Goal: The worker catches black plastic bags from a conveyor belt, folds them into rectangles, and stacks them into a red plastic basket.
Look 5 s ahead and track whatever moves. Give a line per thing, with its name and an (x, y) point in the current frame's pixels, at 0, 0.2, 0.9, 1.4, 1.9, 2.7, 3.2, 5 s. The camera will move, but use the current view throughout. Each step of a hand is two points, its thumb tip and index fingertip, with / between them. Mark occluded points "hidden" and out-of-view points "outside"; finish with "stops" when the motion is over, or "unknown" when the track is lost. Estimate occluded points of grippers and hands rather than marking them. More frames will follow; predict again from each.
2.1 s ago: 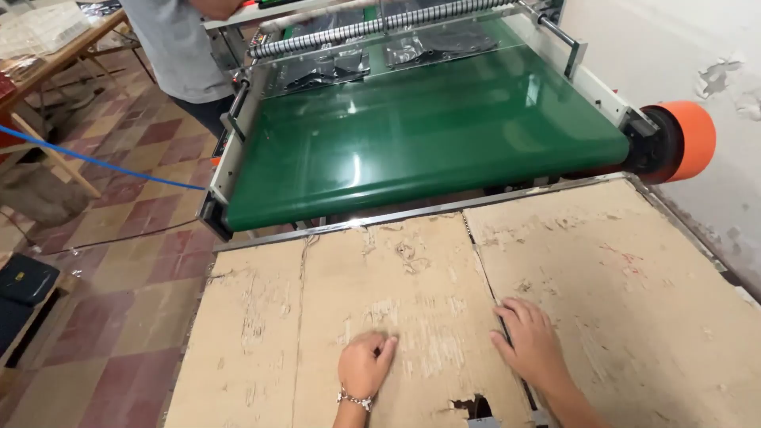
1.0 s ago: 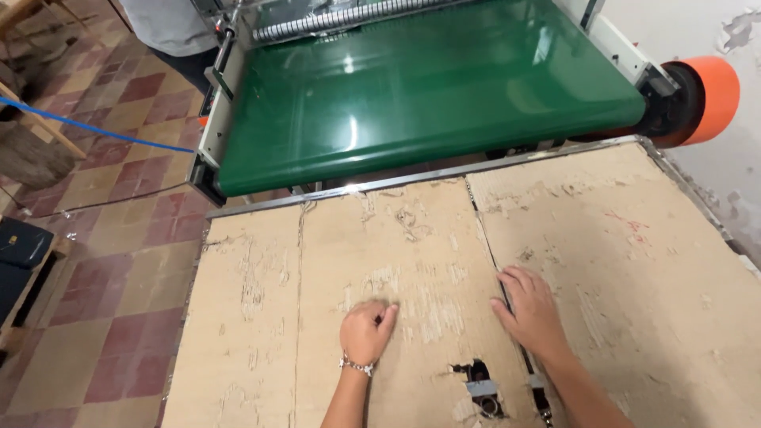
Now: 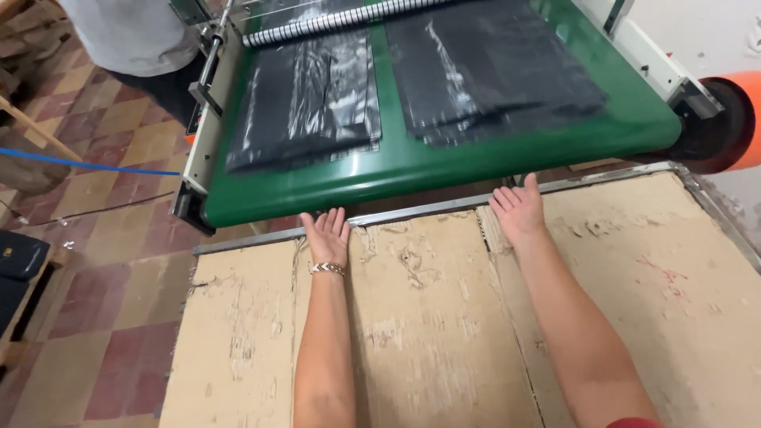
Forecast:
black plastic bags: (487, 65) (485, 94) outside hidden outside outside outside outside
black plastic bags: (309, 95) (308, 124) (288, 267) (280, 318) stops
right hand: (534, 171)/(514, 188) (534, 162)/(516, 174) outside outside outside outside outside unknown

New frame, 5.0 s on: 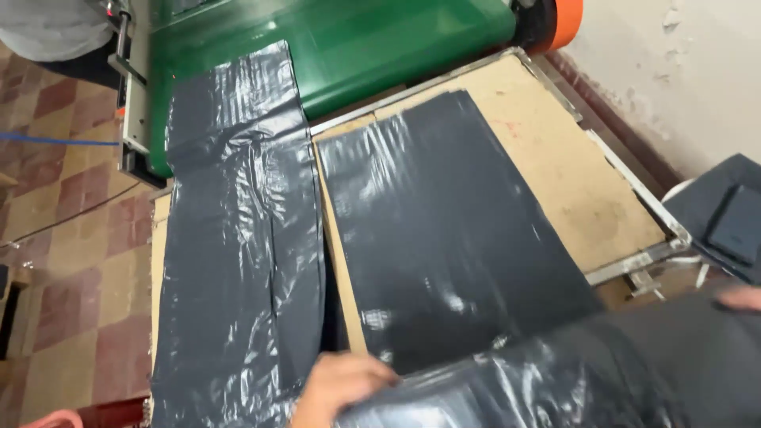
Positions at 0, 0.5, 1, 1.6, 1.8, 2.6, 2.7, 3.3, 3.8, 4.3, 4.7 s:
black plastic bags: (464, 291) (433, 231) (429, 233) (437, 265) (442, 271) (459, 253) (463, 252) (466, 232) (520, 229) (514, 227) (514, 227)
black plastic bags: (241, 238) (241, 238) (241, 238) (241, 238) (241, 238) (241, 238) (241, 238) (241, 238) (241, 238) (255, 269) (275, 268)
left hand: (383, 382)/(391, 384) (335, 198)/(332, 207) (350, 197)/(339, 193) (307, 236)/(347, 236) (326, 255)/(324, 254) (390, 226)/(366, 210) (422, 227)/(397, 199) (426, 313)/(415, 306) (436, 217)/(438, 223) (344, 331)/(311, 304) (295, 379)/(289, 373)

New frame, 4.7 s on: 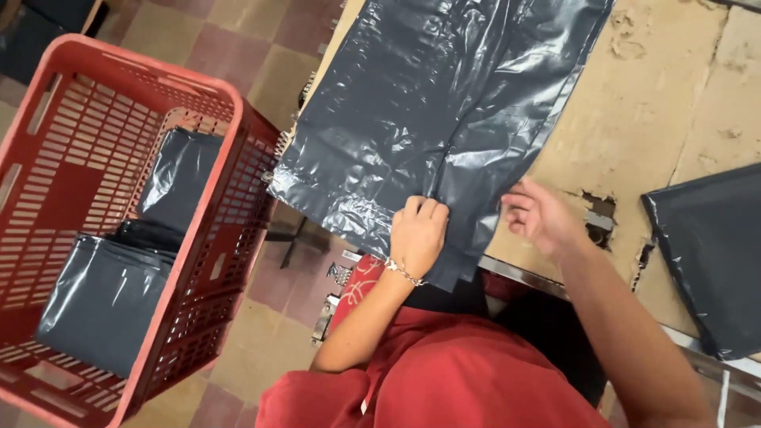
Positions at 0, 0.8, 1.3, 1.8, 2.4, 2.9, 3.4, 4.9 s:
black plastic bags: (446, 95) (456, 86) (472, 72) (492, 112) (483, 91) (481, 94) (485, 81) (491, 134)
left hand: (445, 222)/(445, 213) (307, 147)/(297, 151) (360, 230)/(348, 172) (306, 304)/(335, 271) outside (404, 125)/(409, 128) (394, 135)/(389, 137) (479, 29)/(503, 44)
right hand: (524, 179)/(512, 191) (469, 169)/(477, 172) (498, 200)/(557, 168) (650, 340)/(620, 288) (683, 14)/outside (627, 106)/(653, 107) (609, 192)/(615, 202) outside

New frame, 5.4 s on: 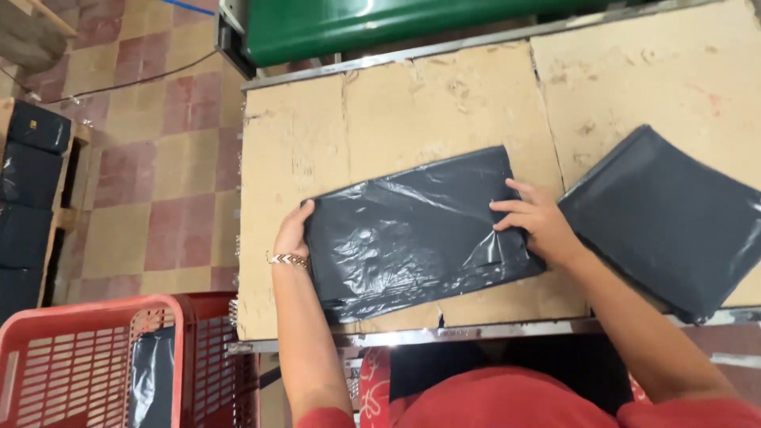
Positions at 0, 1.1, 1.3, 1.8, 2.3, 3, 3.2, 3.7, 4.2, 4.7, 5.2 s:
black plastic bags: (666, 220) (666, 220) (666, 220) (666, 220) (666, 220) (666, 220) (650, 221) (653, 229) (332, 278) outside hidden
black plastic bags: (416, 234) (438, 239) (448, 270) (472, 250) (457, 265) (622, 254) (708, 215) (690, 226) (289, 363) outside hidden
left hand: (311, 197)/(317, 196) (378, 339)/(375, 339) (423, 308)/(415, 310) (401, 221)/(386, 229) (408, 215)/(385, 232) (604, 221)/(588, 207) (640, 171)/(632, 151) (652, 185)/(637, 158) outside outside outside/(93, 412)
right hand: (509, 220)/(499, 224) (408, 339)/(394, 290) (437, 356)/(416, 339) (512, 295)/(489, 286) (490, 317)/(477, 327) (632, 289)/(674, 269) (738, 250)/outside (727, 245)/outside (404, 303)/(415, 290) outside (498, 181)/(493, 152)

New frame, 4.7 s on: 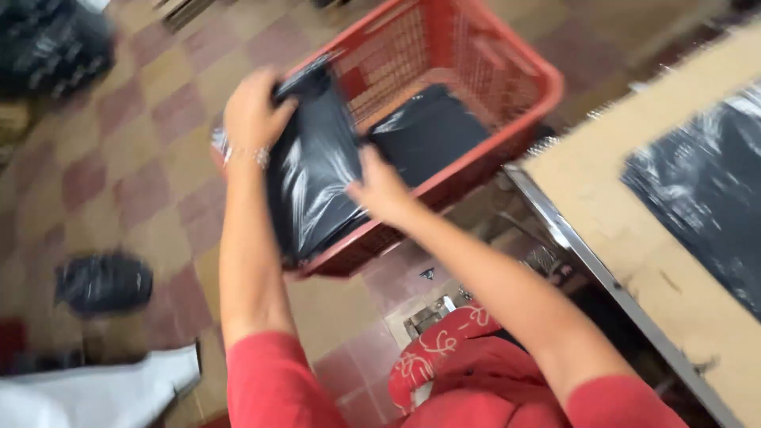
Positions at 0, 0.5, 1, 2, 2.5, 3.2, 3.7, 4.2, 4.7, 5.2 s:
left hand: (298, 100)/(289, 80) (475, 106)/(491, 75) outside unknown
right hand: (356, 184)/(363, 147) outside outside outside outside outside outside outside outside outside

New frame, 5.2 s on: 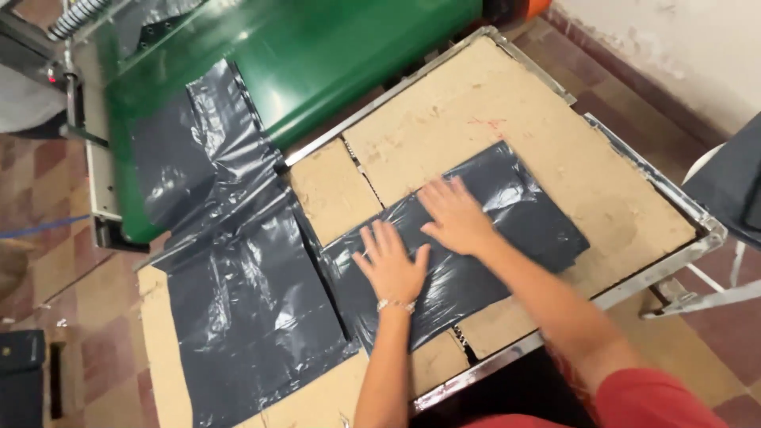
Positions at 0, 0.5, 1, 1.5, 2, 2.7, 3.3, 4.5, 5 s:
black plastic bags: (458, 244) (483, 248) (518, 230) (482, 232) stops
black plastic bags: (232, 250) (232, 250) (232, 250) (230, 231) (214, 257) (227, 255) (247, 284) (314, 267) (303, 269)
left hand: (426, 247)/(389, 223) (466, 307)/(455, 315) (426, 233)/(420, 219) (305, 332)/(276, 307) outside/(219, 386) outside/(167, 414) outside/(165, 418) (211, 304)/(212, 313) (250, 286)/(231, 271)
right hand: (423, 221)/(421, 187) (479, 332)/(464, 303) (567, 268)/(579, 272) (303, 240)/(318, 232) (233, 307)/(240, 288) (263, 357)/(247, 338) (308, 387)/(299, 350) (289, 183)/(312, 175) (294, 195)/(310, 170)

